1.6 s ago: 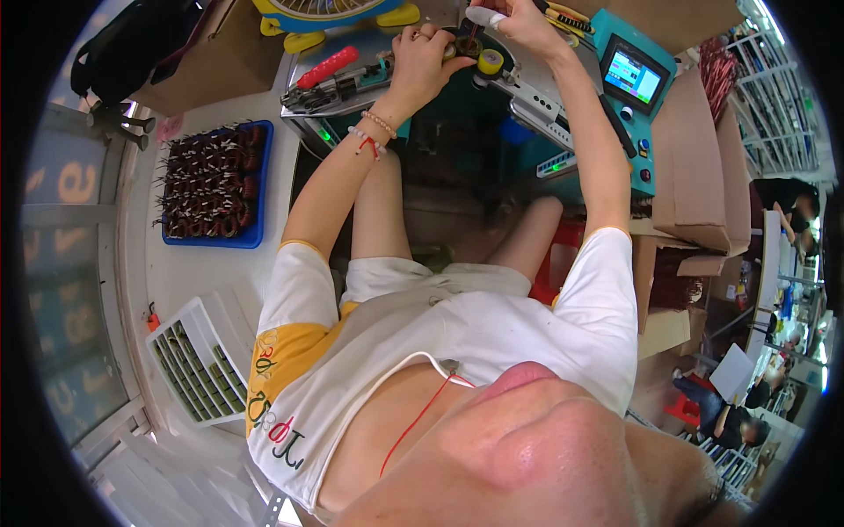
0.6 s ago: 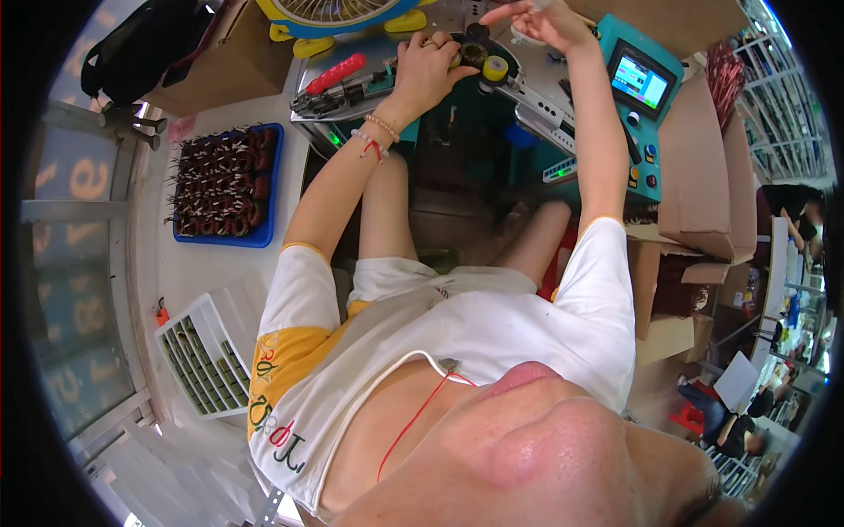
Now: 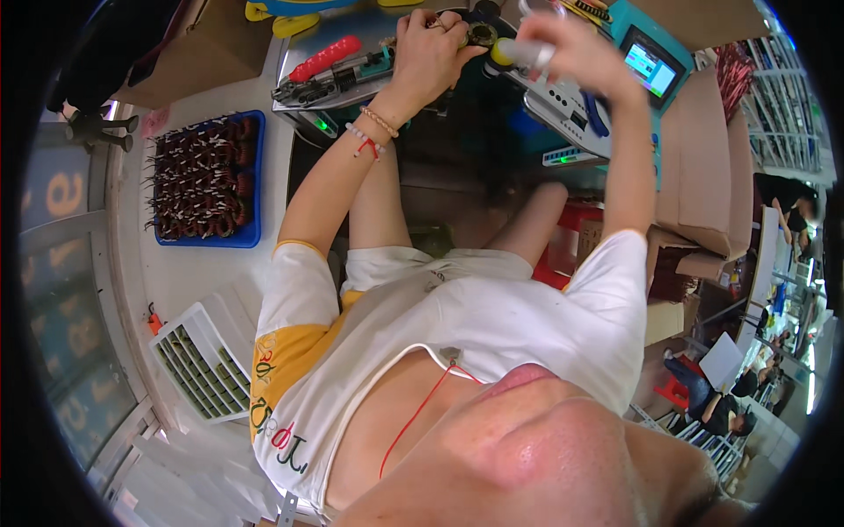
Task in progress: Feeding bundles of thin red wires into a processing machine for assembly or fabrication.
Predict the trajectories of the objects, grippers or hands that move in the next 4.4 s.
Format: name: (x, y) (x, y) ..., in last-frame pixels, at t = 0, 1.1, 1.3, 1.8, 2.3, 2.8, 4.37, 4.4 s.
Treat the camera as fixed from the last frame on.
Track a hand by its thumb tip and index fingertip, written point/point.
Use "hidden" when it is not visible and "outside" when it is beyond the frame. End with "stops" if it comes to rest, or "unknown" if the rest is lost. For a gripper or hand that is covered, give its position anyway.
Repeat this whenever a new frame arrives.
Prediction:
thin red wire: hidden (429, 131) (444, 141) (429, 125) (463, 93) (491, 124) (485, 94) (485, 95)
left hand: (471, 48)/(459, 29) (472, 48)/(459, 28) (485, 41)/(477, 22) (449, 120)/(475, 156) (456, 106)/(457, 91) (498, 98)/(496, 89) (475, 114)/(491, 103) (473, 115)/(489, 104)
right hand: (499, 59)/(497, 53) (502, 54)/(496, 44) (462, 101)/(457, 92) (472, 74)/(454, 46) (514, 48)/(482, 9) outside outside outside

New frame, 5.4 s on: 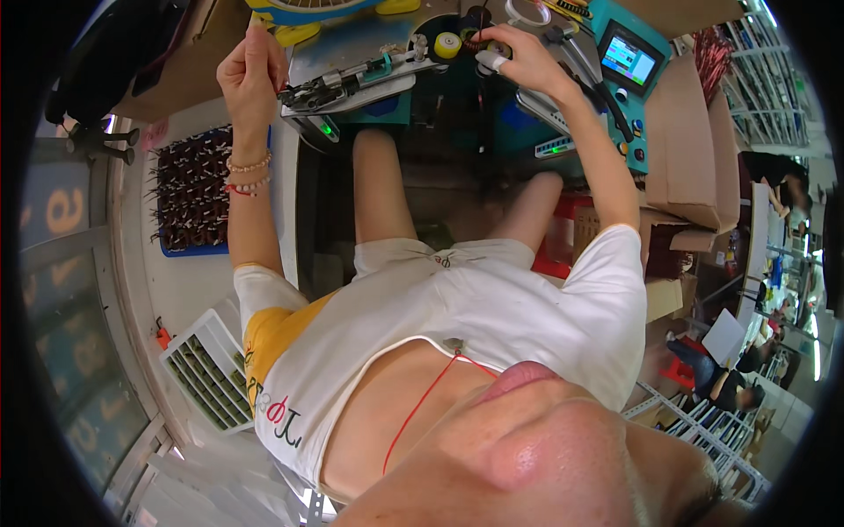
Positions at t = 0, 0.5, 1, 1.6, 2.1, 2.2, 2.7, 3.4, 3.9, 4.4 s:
thin red wire: (481, 16) (496, 14) (474, 106) (448, 125) (484, 84) (478, 86) (461, 84) (480, 82) (466, 96) (457, 100)
clamp lever with red handle: (278, 76) (310, 69) (340, 63) stops
left hand: (254, 30)/(274, 69) (321, 13)/(324, 48) (477, 128)/(477, 114) (472, 98)/(468, 71) (487, 85)/(495, 82) (477, 92)/(488, 87) (470, 97)/(463, 67) (481, 94)/(484, 80) (462, 111)/(460, 73) (463, 97)/(469, 81)
right hand: (492, 59)/(480, 39) (501, 55)/(487, 38) (489, 16)/(481, 1) (467, 110)/(440, 96) (497, 13)/outside (489, 13)/(481, 0) (507, 79)/(482, 58) (477, 7)/(478, 1) (502, 19)/outside (482, 100)/(463, 87)

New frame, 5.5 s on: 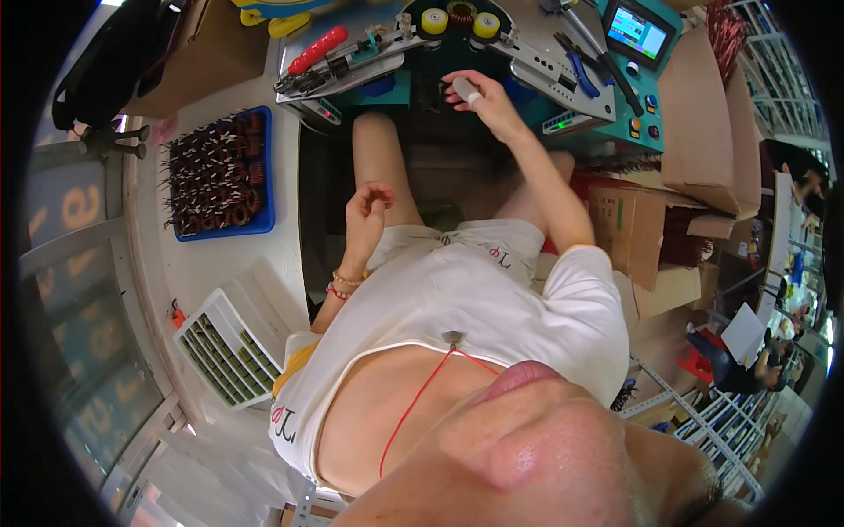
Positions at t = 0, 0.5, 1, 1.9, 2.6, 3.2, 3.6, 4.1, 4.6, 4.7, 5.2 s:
thin red wire: (448, 86) (445, 35) (419, 29) hidden hidden hidden hidden hidden hidden hidden hidden
right hand: (456, 84)/(444, 74) (464, 33)/(439, 18) (439, 30)/(430, 27) (726, 18)/(718, 15) (707, 45)/(705, 49) (731, 14)/(729, 17) unknown

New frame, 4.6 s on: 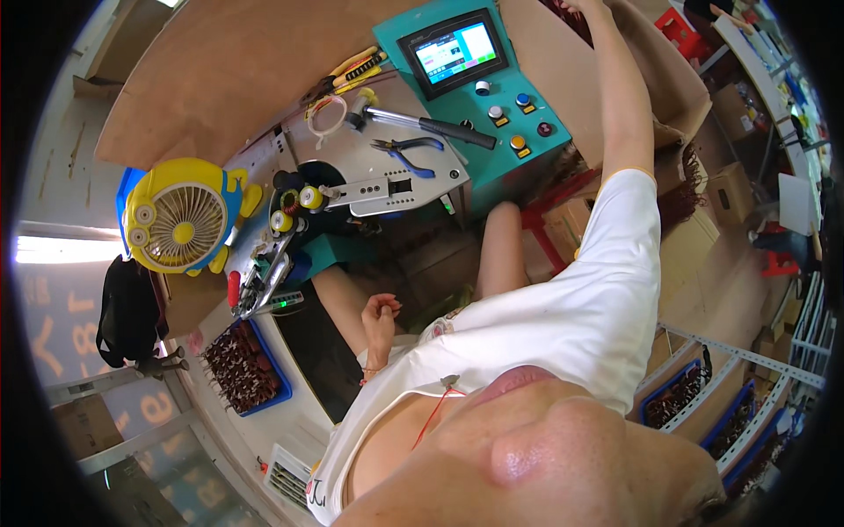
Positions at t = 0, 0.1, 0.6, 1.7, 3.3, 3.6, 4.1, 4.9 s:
thin red wire: hidden hidden hidden hidden hidden (297, 185) (331, 183) (352, 239)
left hand: (390, 300)/(397, 292) (392, 297)/(400, 288) (398, 282)/(406, 274) (378, 265)/(383, 257) (241, 181)/(244, 163) (329, 236)/(329, 229) (350, 199)/(342, 190) (349, 257)/(364, 259)
right hand: outside outside outside outside (125, 169)/(135, 160) (290, 172)/(278, 174) (314, 181)/(302, 184) (333, 182)/(294, 192)

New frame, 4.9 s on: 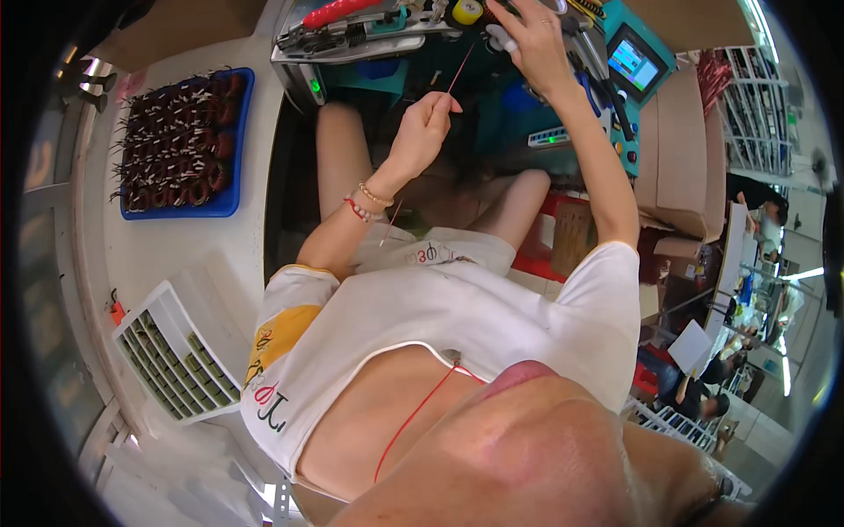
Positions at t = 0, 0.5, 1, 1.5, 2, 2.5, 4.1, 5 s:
thin red wire: (451, 87) (475, 29) (490, 17) (460, 90) outside (478, 20) (496, 2) (465, 42)
left hand: (447, 100)/(456, 114) (424, 113)/(444, 121) (452, 123)/(459, 124) (454, 125)/(444, 104) (489, 23)/outside (486, 27)/(463, 4) (494, 32)/(473, 9) (487, 28)/(489, 47)
right hand: (516, 33)/(491, 3) (504, 19)/(495, 4) outside (467, 88)/(462, 74) outside outside outside (559, 176)/(554, 159)

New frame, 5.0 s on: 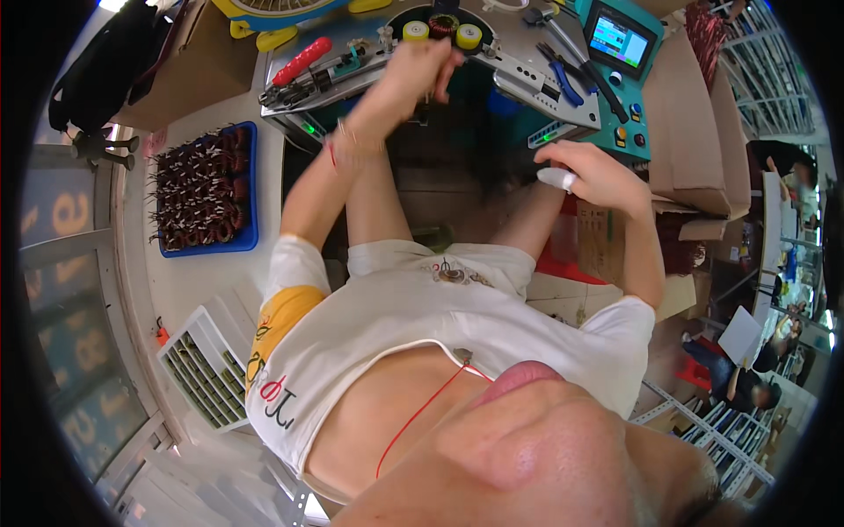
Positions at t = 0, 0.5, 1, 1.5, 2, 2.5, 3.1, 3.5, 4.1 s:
clamp lever with red handle: (302, 62) (302, 62) (302, 62) (302, 62) (302, 62) (302, 62) (244, 88) (269, 88) hidden
left hand: (446, 42)/(454, 59) (437, 34)/(414, 23) (446, 28)/(429, 9) (444, 34)/(439, 21) (439, 35)/(429, 25) (447, 26)/(438, 17) (237, 28)/(254, 59) (328, 24)/(343, 17) outside
right hand: (545, 173)/(538, 157) (449, 11)/outside (469, 3)/outside (416, 65)/(418, 41) (441, 47)/(420, 30) (434, 66)/(415, 57) (449, 36)/(441, 15) (416, 42)/(435, 19) (467, 10)/outside

